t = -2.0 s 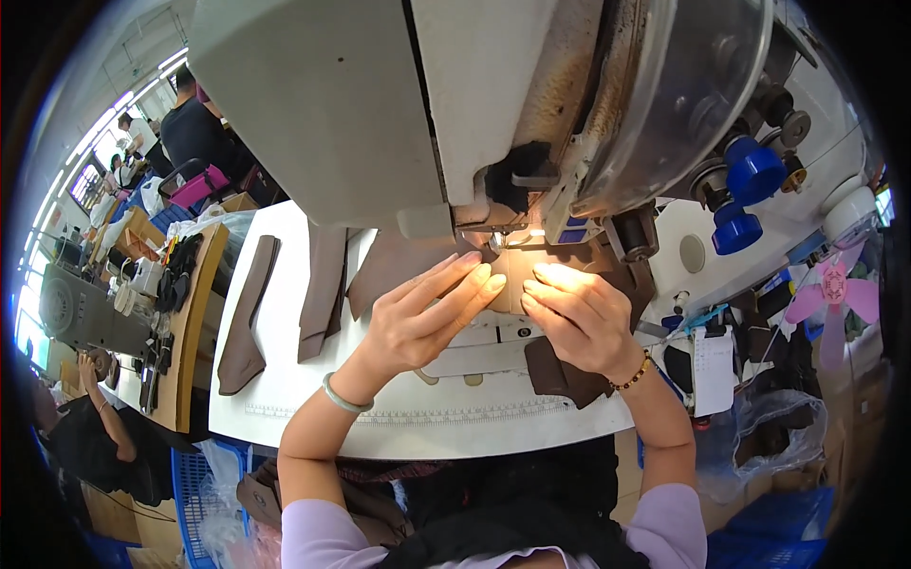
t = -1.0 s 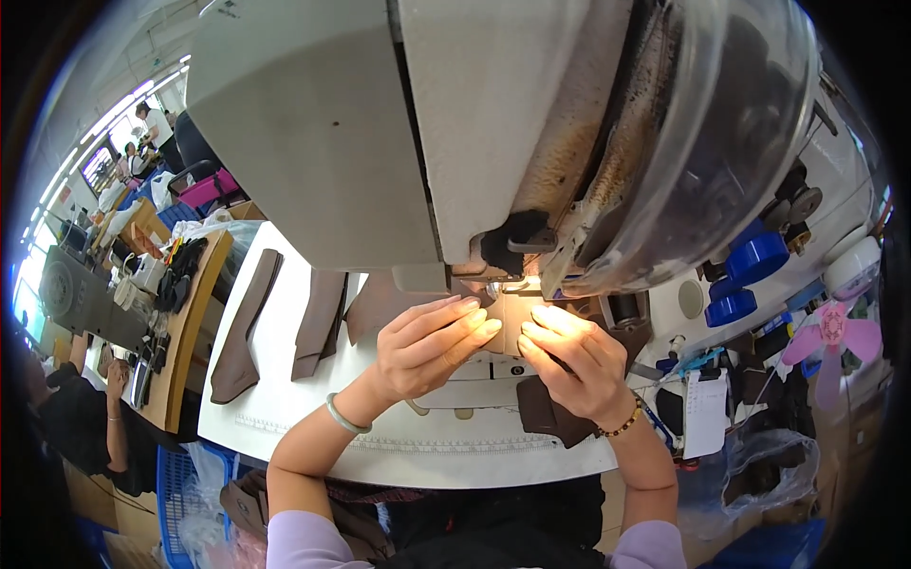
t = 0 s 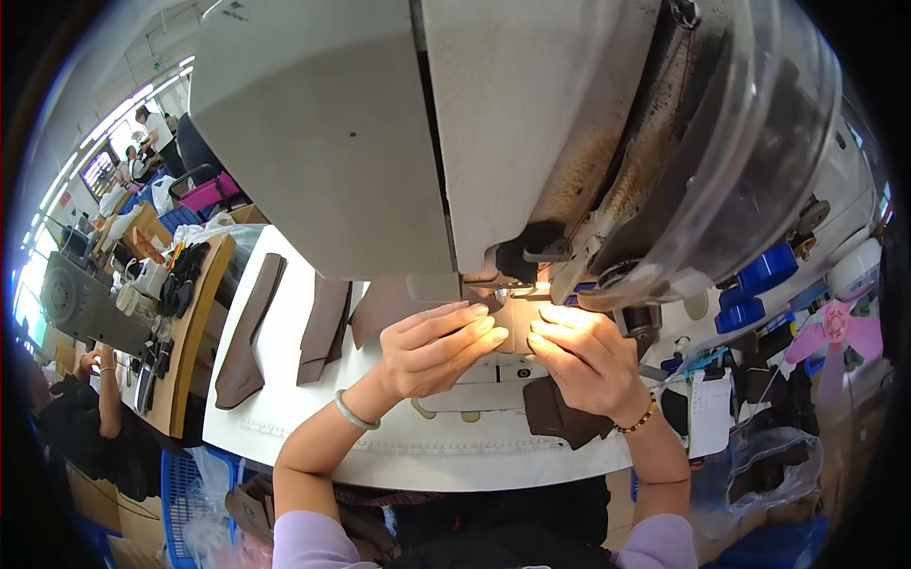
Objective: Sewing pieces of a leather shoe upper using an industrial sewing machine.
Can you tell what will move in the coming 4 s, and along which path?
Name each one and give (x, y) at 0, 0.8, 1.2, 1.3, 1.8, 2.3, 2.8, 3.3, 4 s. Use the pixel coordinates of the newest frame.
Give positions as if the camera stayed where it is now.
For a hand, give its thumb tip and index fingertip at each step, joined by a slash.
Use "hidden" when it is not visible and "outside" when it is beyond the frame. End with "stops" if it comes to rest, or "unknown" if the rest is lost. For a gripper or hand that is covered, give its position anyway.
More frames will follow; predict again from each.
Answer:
stitched brown leather shoe upper: (514, 320) (514, 312) (516, 311) (515, 311) (516, 308) (381, 288) (381, 279) (404, 261) (288, 289)
left hand: (475, 341)/(496, 333) (482, 332)/(494, 316) (475, 332)/(490, 319) (471, 333)/(487, 321) (470, 329)/(485, 314) (467, 324)/(475, 298) (458, 313)/(471, 293) (456, 329)/(464, 307) (291, 336)/(292, 305)
right hand: (540, 353)/(537, 342) (544, 338)/(539, 333) (556, 338)/(555, 326) (559, 340)/(557, 329) (548, 326)/(549, 309) (558, 304)/(553, 300) (556, 298)/(556, 294) (552, 303)/(557, 295) (546, 379)/(542, 372)

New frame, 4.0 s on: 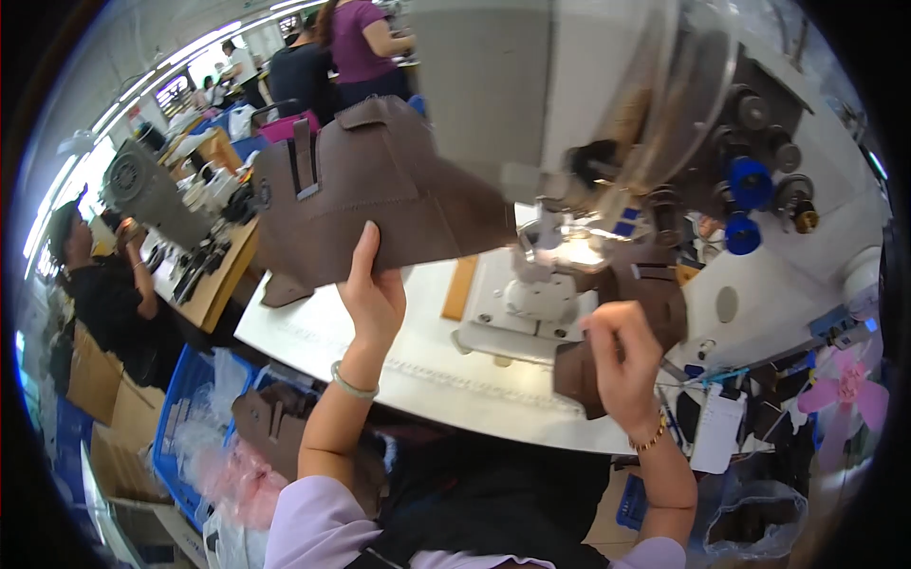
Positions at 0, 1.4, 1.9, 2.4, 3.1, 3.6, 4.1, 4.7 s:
stitched brown leather shoe upper: (377, 192) (461, 381) (446, 359) (438, 364) (456, 365) (411, 354) (319, 271) (317, 260)
left hand: (369, 232)/(376, 208) (414, 411)/(433, 384) (391, 386)/(388, 361) (386, 389)/(383, 368) (383, 392)/(386, 369) (327, 383)/(342, 363) (285, 304)/(288, 288) (290, 296)/(297, 276)
right hand: (586, 328)/(584, 321) (550, 436)/(566, 401) (564, 406)/(572, 381) (547, 416)/(548, 383) (530, 427)/(531, 388) (475, 427)/(477, 389) (419, 265)/(412, 245) (441, 245)/(419, 233)

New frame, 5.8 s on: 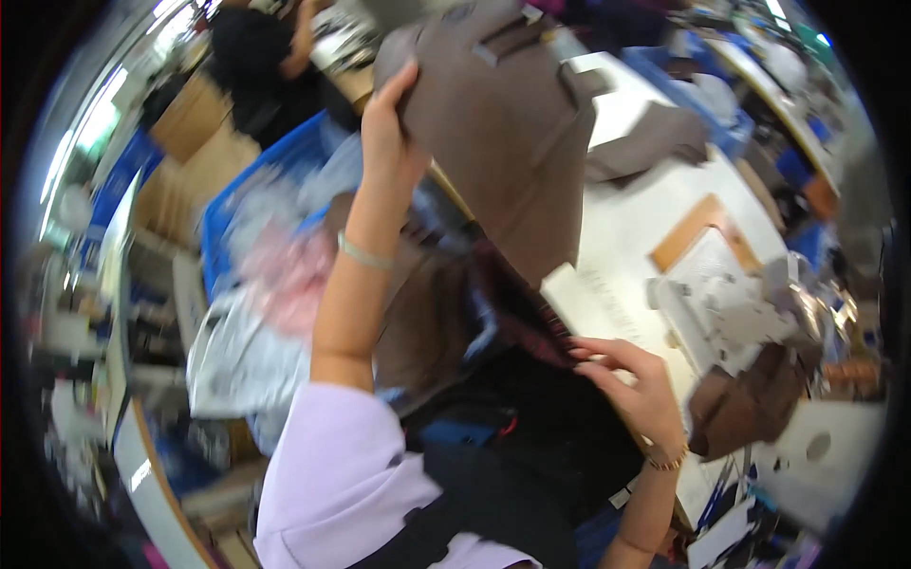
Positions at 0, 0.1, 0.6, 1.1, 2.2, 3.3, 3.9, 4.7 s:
stitched brown leather shoe upper: (501, 135) (407, 165) (392, 293) (408, 238) stops
long curved brown leather strip: (648, 142) (648, 142) (648, 142) (648, 142) (647, 273) (646, 245) (756, 307) (752, 363)
brown leather panel with round badge: (769, 391) (769, 391) (769, 391) (769, 391) (752, 385) (742, 400) (752, 388) (741, 391)
left hand: (406, 64)/(423, 59) (325, 81)/(353, 80) (336, 263)/(321, 278) (659, 154)/(648, 134) (691, 242)/(691, 206) (665, 126)/(672, 123) (760, 249)/(759, 246) (779, 290)/(779, 257)
right hand: (587, 368)/(581, 338) (596, 384)/(591, 356) (591, 393)/(585, 376) (649, 433)/(647, 417) (796, 340)/(818, 354) (789, 348)/(782, 364) (794, 349)/(786, 368) (786, 360)/(770, 382)

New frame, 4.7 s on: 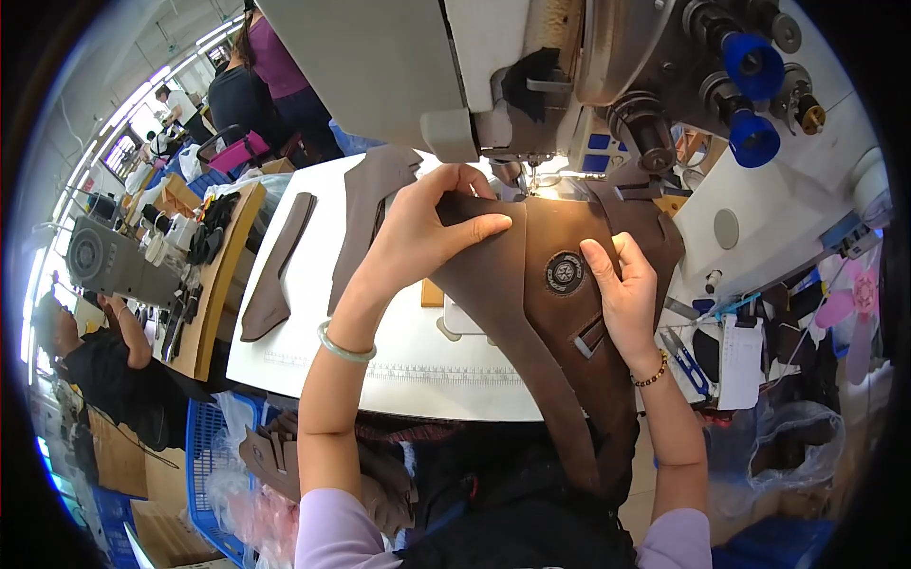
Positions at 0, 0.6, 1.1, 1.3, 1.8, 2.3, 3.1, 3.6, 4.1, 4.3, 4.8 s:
long curved brown leather strip: (512, 327) (513, 334) (522, 326) (525, 326) (522, 320) (528, 325) (524, 322) (529, 326) (536, 330) (528, 332) (529, 362)
brown leather panel with round badge: (584, 306) (594, 301) (593, 298) stops
left hand: (503, 226)/(481, 201) (507, 213)/(486, 191) (515, 209)/(505, 190) (517, 208)/(510, 185) (519, 208)/(507, 191) (522, 210)/(509, 191) (522, 215)/(505, 188) (524, 215)/(510, 188) (513, 229)/(493, 197) (491, 335)/(498, 276) (484, 308)/(508, 279)
right hand: (586, 246)/(600, 270) (600, 233)/(594, 234) (603, 233)/(594, 230) (604, 234)/(597, 224) (604, 237)/(595, 223) (607, 237)/(596, 220) (607, 236)/(596, 225) (605, 232)/(608, 241) (602, 229)/(605, 236) (596, 279)/(572, 244) (599, 283)/(565, 250)

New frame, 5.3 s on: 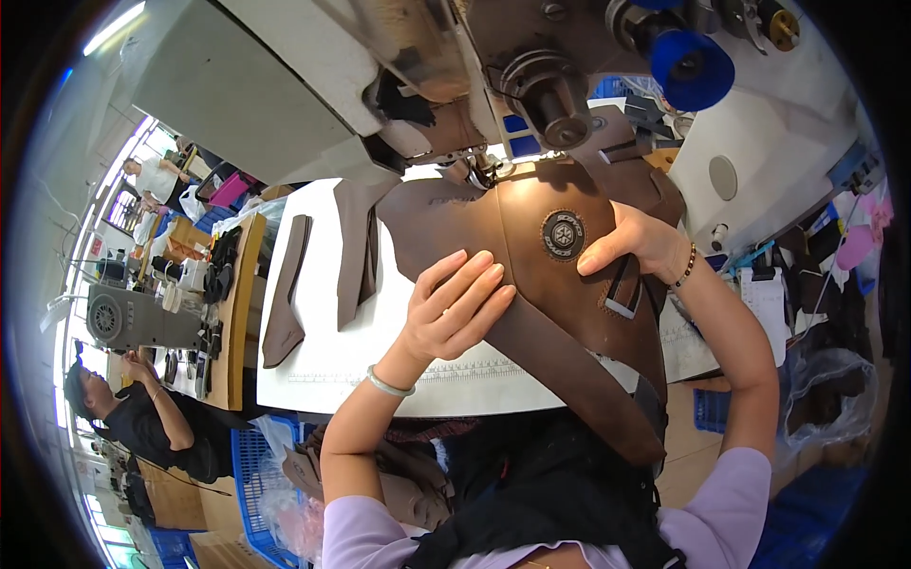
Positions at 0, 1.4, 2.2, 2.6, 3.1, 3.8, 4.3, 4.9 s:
long curved brown leather strip: (520, 334) (531, 340) (528, 313) (536, 302) (537, 294) (469, 205) (559, 305) (554, 309)
brown leather panel with round badge: (584, 277) (590, 276) (587, 251) (587, 233) (584, 223) (587, 215) (589, 222) (590, 233)
left hand: (492, 299)/(507, 286) (503, 299)/(509, 292) (492, 275)/(501, 254) (493, 253)/(500, 225) (496, 250)/(498, 219) (467, 222)/(457, 196) (502, 273)/(517, 239) (491, 277)/(511, 230)
right hand: (581, 265)/(548, 231) (583, 232)/(566, 207) (574, 201)/(567, 177) (576, 176)/(575, 157) (576, 156)/(579, 129) (561, 165)/(560, 121) (570, 173)/(567, 137) (581, 168)/(594, 114)

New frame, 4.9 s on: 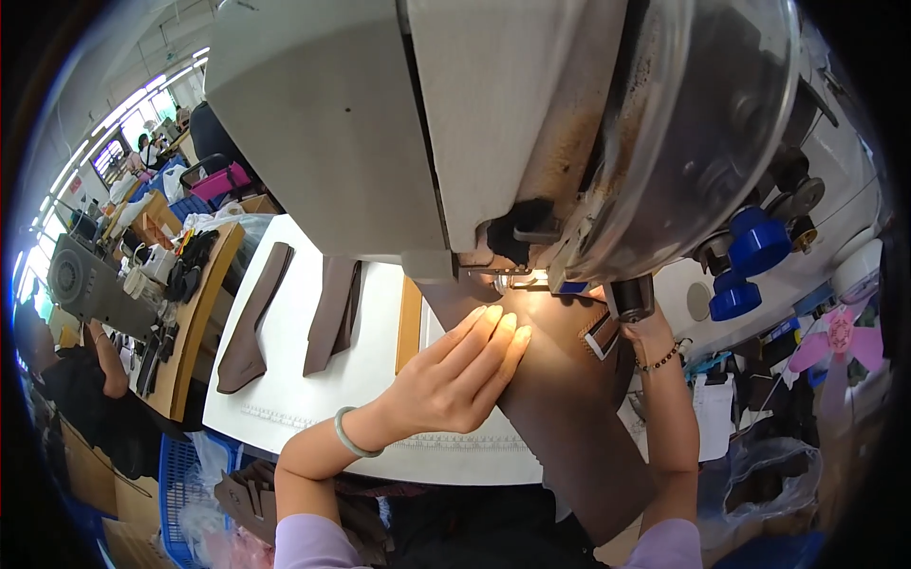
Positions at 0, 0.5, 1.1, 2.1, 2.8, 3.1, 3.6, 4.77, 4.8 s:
long curved brown leather strip: (541, 405) (512, 403) (487, 400) (475, 414) (470, 402) (472, 393) (469, 381) (463, 371) (462, 371)
brown leather panel with round badge: (572, 334) (570, 348) (554, 362) (558, 367) (558, 358) (558, 368) (553, 351) (544, 352) (543, 351)
left hand: (486, 368)/(517, 331) (490, 362)/(504, 327) (483, 359)/(496, 320) (482, 386)/(504, 363) (488, 379)/(500, 371) (487, 386)/(504, 376) (484, 364)/(500, 352) (474, 361)/(501, 327) (475, 361)/(501, 326)
right hand: (580, 278)/(599, 225) (573, 294)/(583, 257) (576, 306)/(589, 269) (562, 398)/(544, 353) (559, 384)/(551, 343) (563, 383)/(567, 343) (563, 360)/(569, 324) (555, 335)/(560, 279) (554, 335)/(561, 278)

